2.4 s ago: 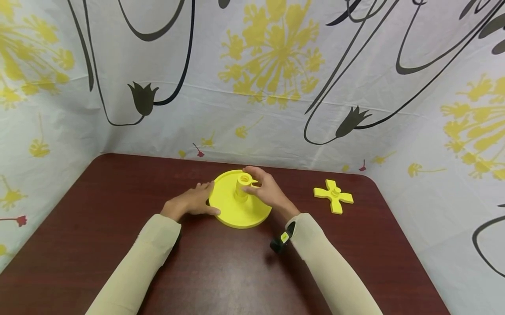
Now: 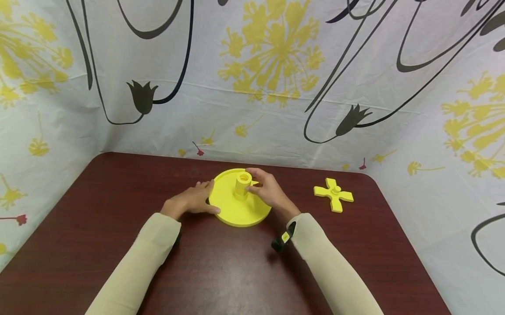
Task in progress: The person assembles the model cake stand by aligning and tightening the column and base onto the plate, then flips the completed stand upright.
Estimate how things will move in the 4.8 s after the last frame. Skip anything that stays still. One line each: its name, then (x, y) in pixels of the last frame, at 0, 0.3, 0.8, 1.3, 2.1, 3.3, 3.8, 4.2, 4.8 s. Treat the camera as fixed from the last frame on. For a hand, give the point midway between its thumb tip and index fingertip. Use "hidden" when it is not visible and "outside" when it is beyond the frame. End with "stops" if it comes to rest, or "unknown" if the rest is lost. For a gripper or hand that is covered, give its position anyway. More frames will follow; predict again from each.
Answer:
right hand: (249, 179) (249, 179) (248, 178) (249, 180) (248, 179) (254, 179) (299, 179) (331, 182) (347, 189)

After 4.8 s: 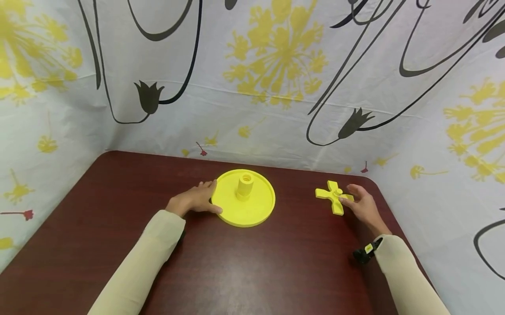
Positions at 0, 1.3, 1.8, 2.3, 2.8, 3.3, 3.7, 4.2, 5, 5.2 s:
yellow cross-shaped base: (335, 196) (334, 196) (330, 188) (317, 183) (304, 180) (285, 178) (267, 172) (250, 171) (248, 174) (247, 175)
right hand: (349, 192) (351, 203) (347, 190) (331, 180) (316, 171) (293, 165) (269, 160) (248, 168) (252, 176) (251, 177)

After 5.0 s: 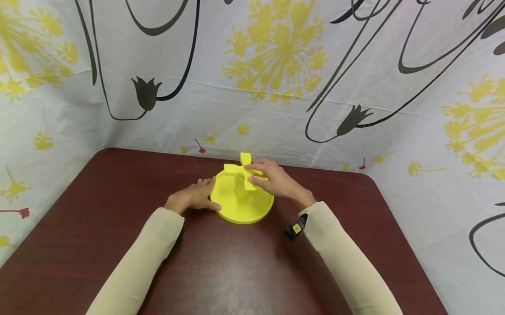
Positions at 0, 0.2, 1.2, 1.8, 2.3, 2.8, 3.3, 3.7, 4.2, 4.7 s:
right hand: (251, 174) (250, 175) (260, 178) (263, 166) (264, 170) (261, 181) (263, 171) (263, 163) (263, 166) (264, 174)

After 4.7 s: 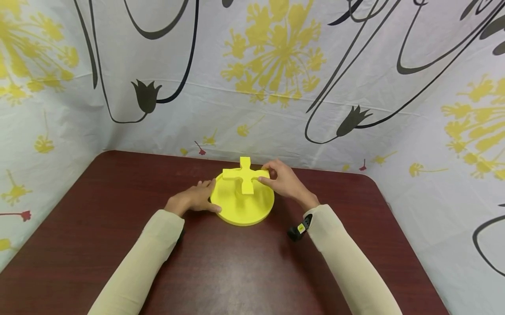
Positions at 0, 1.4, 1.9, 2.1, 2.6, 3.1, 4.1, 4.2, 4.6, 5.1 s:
right hand: (264, 175) (262, 162) (262, 170) (262, 172) (264, 178) (262, 185) (263, 186) (263, 186) (270, 188) (275, 192)

